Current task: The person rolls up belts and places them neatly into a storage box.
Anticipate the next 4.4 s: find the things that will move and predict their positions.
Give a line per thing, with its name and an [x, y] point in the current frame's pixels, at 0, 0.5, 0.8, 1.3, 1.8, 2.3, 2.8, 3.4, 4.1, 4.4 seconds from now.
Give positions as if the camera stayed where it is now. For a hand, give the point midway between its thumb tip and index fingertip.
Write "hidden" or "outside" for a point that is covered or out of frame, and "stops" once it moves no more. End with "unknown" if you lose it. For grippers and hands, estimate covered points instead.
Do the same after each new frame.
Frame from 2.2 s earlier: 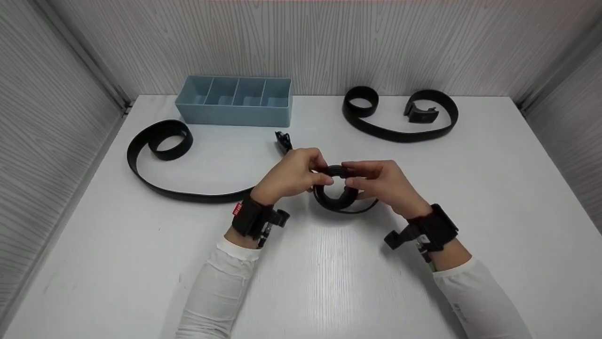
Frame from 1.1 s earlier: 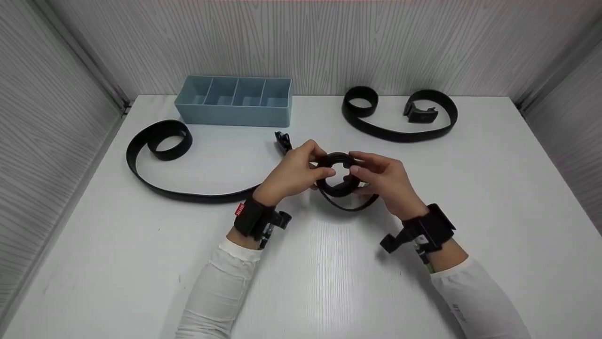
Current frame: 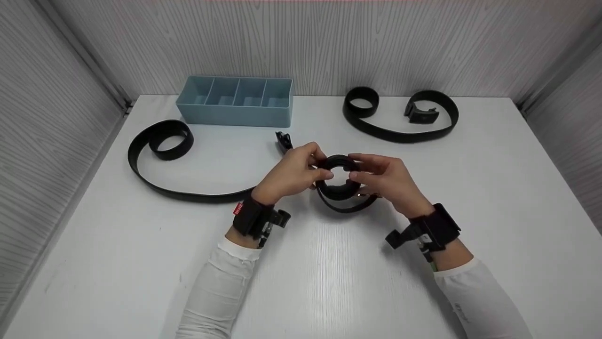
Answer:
right hand: [345, 161] [347, 159] [347, 159] [343, 164] [349, 155] stops

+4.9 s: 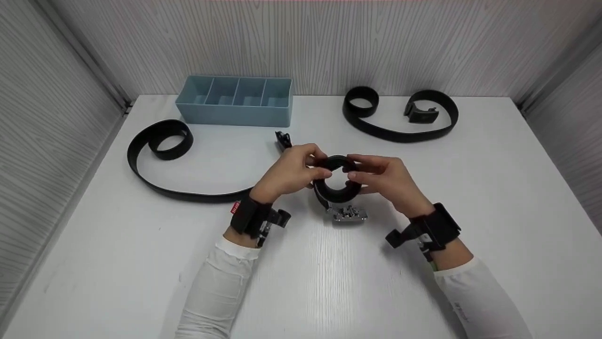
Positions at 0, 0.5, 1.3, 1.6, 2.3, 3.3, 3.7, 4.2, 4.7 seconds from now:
black belt with silver buckle: [339, 186] [339, 180] [337, 185] [335, 193] [334, 174] [335, 187] [336, 188] [320, 139] [232, 69]
left hand: [326, 163] [325, 160] [325, 163] [329, 170] [323, 155] [332, 154] [338, 165] [315, 120] [223, 53]
right hand: [345, 161] [349, 155] [346, 160] [342, 166] [350, 150] [340, 165] [336, 166] [357, 140] [354, 144]

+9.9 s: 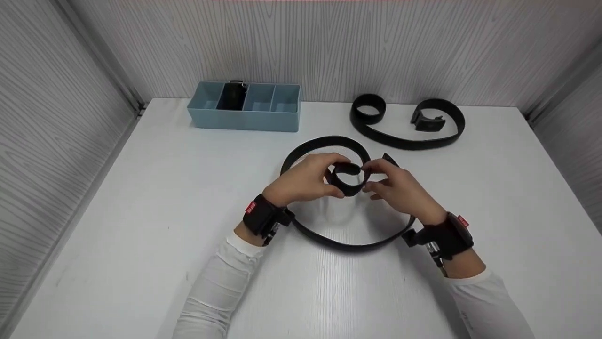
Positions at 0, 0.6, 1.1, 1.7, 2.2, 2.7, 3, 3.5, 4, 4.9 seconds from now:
black belt with dark buckle: [346, 185] [348, 175] [349, 180] [352, 179] [354, 172] [349, 176] [350, 189] [351, 177] [348, 185] [353, 173]
left hand: [343, 176] [348, 173] [345, 175] [345, 169] [343, 164] [340, 162] [345, 170] [340, 165] stops
right hand: [360, 172] [360, 159] [351, 168] [353, 167] [356, 160] [352, 164] [347, 172] [354, 161] [349, 168] [358, 159]

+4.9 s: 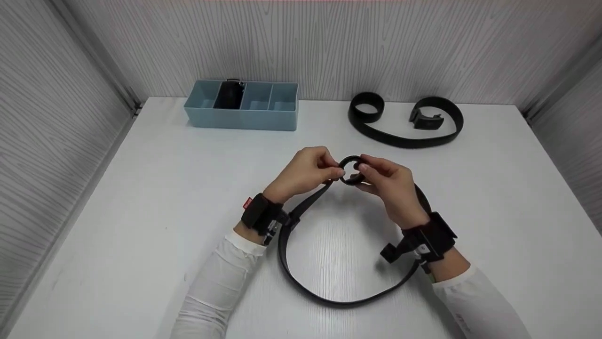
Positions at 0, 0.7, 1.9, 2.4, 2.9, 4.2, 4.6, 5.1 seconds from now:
black belt with dark buckle: [352, 172] [352, 184] [351, 178] [350, 183] [345, 189] [347, 186] [350, 181] [347, 190]
right hand: [357, 157] [352, 165] [352, 161] [351, 165] [346, 169] [348, 166] [351, 161] [347, 169]

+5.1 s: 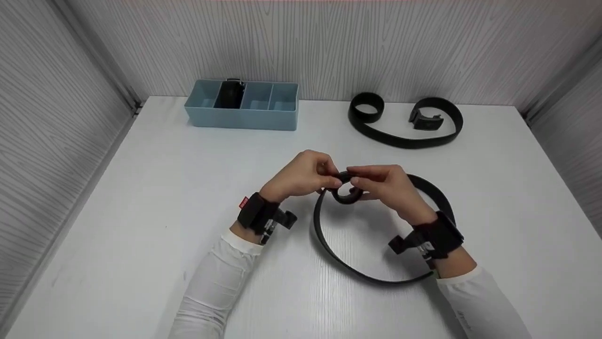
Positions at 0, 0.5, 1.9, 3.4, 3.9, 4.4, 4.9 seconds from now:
black belt with dark buckle: [347, 190] [351, 178] [349, 188] [347, 194] [348, 181] [347, 189] [348, 180]

